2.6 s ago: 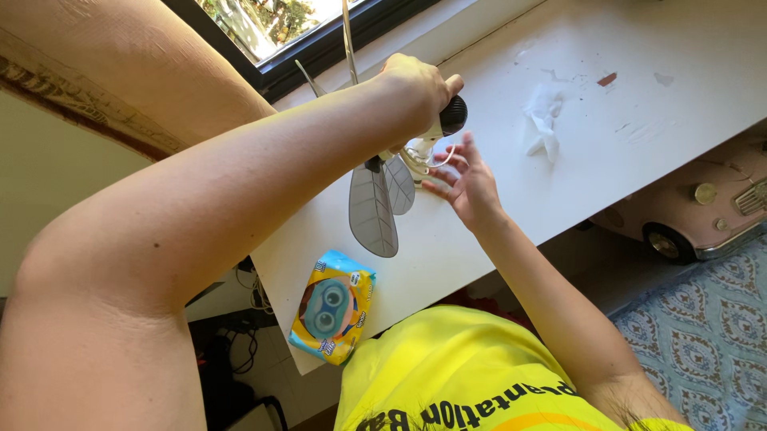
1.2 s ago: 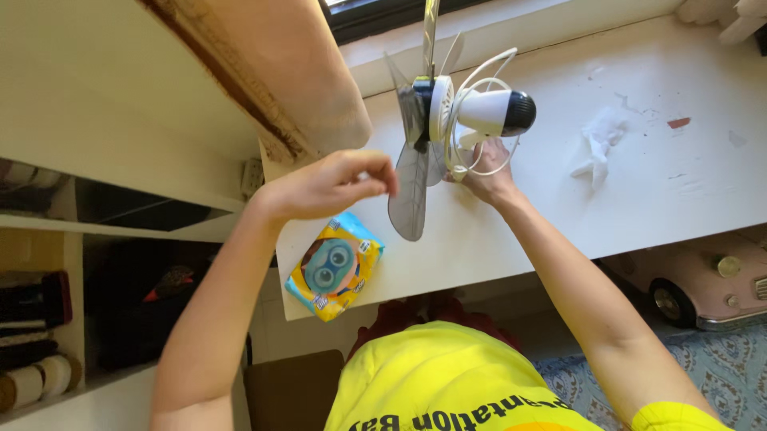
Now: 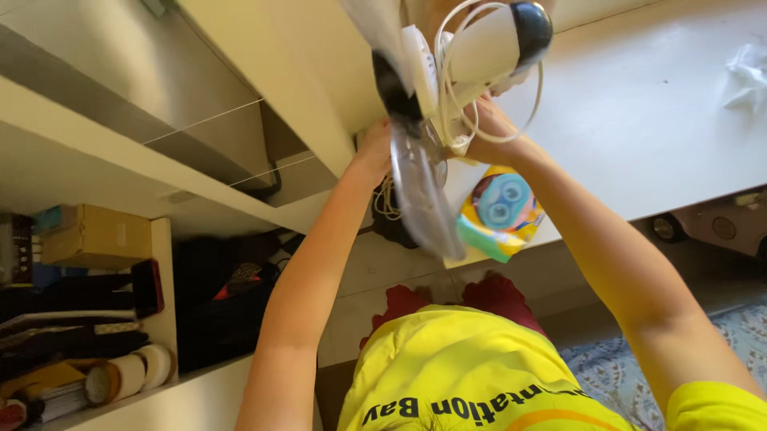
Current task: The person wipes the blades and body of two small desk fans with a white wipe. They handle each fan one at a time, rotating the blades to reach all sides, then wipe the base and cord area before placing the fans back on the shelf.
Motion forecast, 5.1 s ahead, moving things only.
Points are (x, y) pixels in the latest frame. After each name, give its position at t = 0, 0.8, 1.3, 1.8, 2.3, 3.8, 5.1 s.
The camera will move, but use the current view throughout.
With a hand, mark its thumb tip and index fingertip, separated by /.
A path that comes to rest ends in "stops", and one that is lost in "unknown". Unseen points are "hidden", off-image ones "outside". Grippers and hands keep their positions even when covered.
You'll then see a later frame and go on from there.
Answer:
white desk fan with grey blades: (441, 78) (336, 102) (329, 106) (357, 94) (359, 94) (351, 101) (350, 97)
left hand: (401, 112)/(415, 127) (350, 134)/(343, 143) (351, 137)/(340, 142) (349, 128)/(340, 140) (346, 131)/(348, 141) (359, 149)/(374, 154) (381, 207)/(386, 208)
right hand: (442, 156)/(437, 114) (444, 53)/(422, 77) (369, 71)/(388, 66) (432, 57)/(428, 63) (430, 82)/(436, 70) (406, 55)/(407, 64) (557, 181)/(559, 178)

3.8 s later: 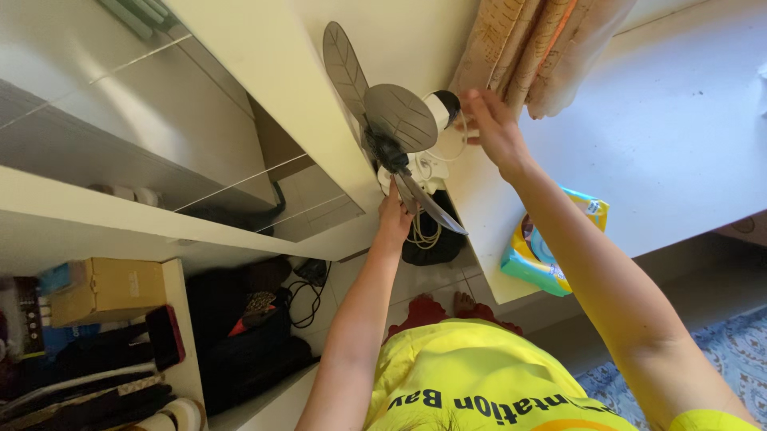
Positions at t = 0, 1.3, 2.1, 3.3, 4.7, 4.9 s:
white desk fan with grey blades: (407, 138) (663, 180) stops
yellow and blue wipes pack: (549, 243) (549, 243) (553, 223) (667, 214) stops
left hand: (393, 179)/(405, 182) (426, 237)/(429, 237) (560, 251)/(577, 182) outside outside outside
right hand: (472, 91)/(461, 97) (627, 203)/(624, 199) outside outside outside outside

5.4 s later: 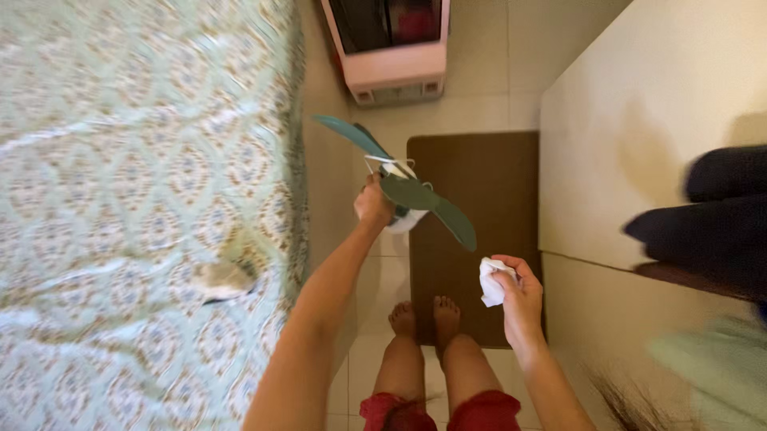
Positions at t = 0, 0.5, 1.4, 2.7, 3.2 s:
desk fan with green blades: (401, 189) (250, 333) outside outside outside
white wipe: (494, 280) (487, 325) outside outside outside
left hand: (390, 198)/(375, 175) (256, 318)/(238, 287) outside outside outside
right hand: (495, 273)/(493, 260) (500, 323)/(514, 300) outside outside outside

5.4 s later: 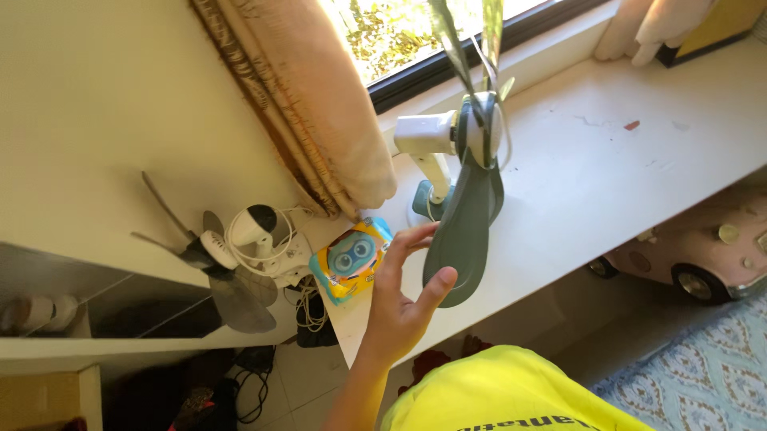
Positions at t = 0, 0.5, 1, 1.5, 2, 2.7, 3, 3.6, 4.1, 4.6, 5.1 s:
white wipe: hidden hidden hidden (580, 183) (564, 158) (522, 241) (508, 268) (518, 252) (522, 280) (451, 187) (455, 168)
left hand: (454, 270)/(438, 227) (393, 240)/(409, 237) (560, 232)/(526, 201) (535, 240)/(532, 232) (479, 265)/(465, 250) (463, 256)/(466, 251) (496, 268)/(491, 264) (498, 261)/(492, 260) (498, 269)/(496, 253) (416, 296)/(412, 272) (406, 291)/(409, 269)

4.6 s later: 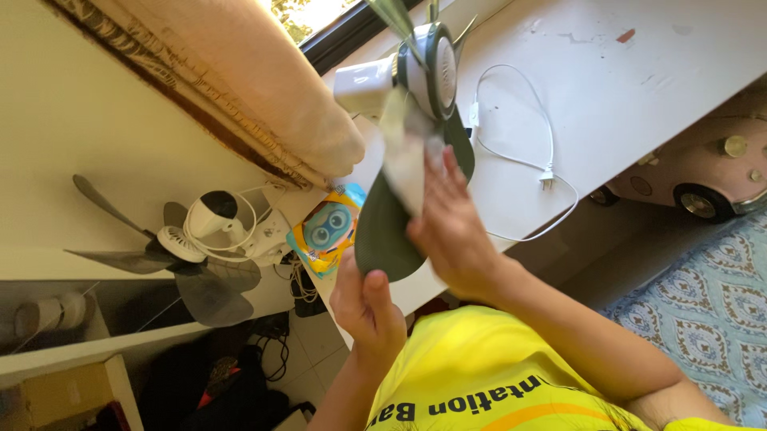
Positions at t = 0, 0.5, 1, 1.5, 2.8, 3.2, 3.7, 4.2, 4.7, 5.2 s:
desk fan with green blades: (419, 90) (425, 84) (415, 88) (413, 85) (413, 99) (429, 87) (468, 60) (466, 55) (455, 58) (467, 55)
white wipe: (405, 144) (411, 121) (407, 166) (398, 109) (388, 222) outside outside outside outside (425, 7)
left hand: (374, 272)/(372, 244) (364, 267)/(370, 241) (346, 267)/(367, 263) (352, 267)/(372, 260) (337, 280)/(351, 273) (364, 188)/(331, 130) outside outside (344, 10)/outside (340, 4)/outside
right hand: (416, 226)/(411, 191) (419, 196)/(416, 154) (434, 209)/(417, 179) (422, 178)/(404, 132) (413, 279)/(401, 240) (490, 68)/(476, 45) (405, 23)/outside (415, 36)/outside (444, 50)/outside (459, 95)/(402, 7)

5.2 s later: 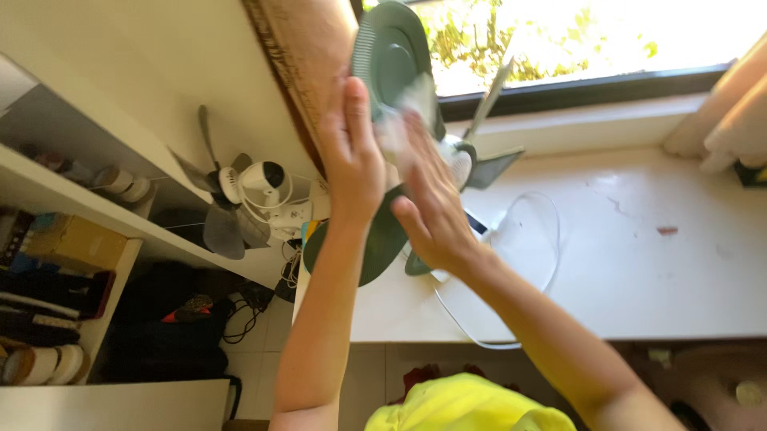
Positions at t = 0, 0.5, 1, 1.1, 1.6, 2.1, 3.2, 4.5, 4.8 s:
desk fan with green blades: (446, 165) (474, 172) (460, 172) (463, 176) (463, 179) (474, 166) (468, 169) (475, 166) (472, 157)
white wipe: (407, 120) (499, 143) (515, 59) (505, 53) (504, 90) (502, 153) (512, 163) (515, 146) (519, 127)
left hand: (356, 88)/(366, 64) (416, 109)/(392, 52) (517, 83)/(486, 75) (515, 80)/(491, 77) (522, 78)/(493, 68) (535, 84)/(505, 65) (496, 97)/(506, 61) (492, 96)/(497, 58) (486, 93)/(488, 56)
right hand: (395, 187)/(400, 111) (525, 147)/(518, 127) (481, 147)/(478, 106) (491, 108)/(500, 61) (489, 127)/(484, 94) (486, 176)/(479, 152) (515, 174)/(498, 162) (513, 141)/(492, 138) (504, 167)/(504, 137)

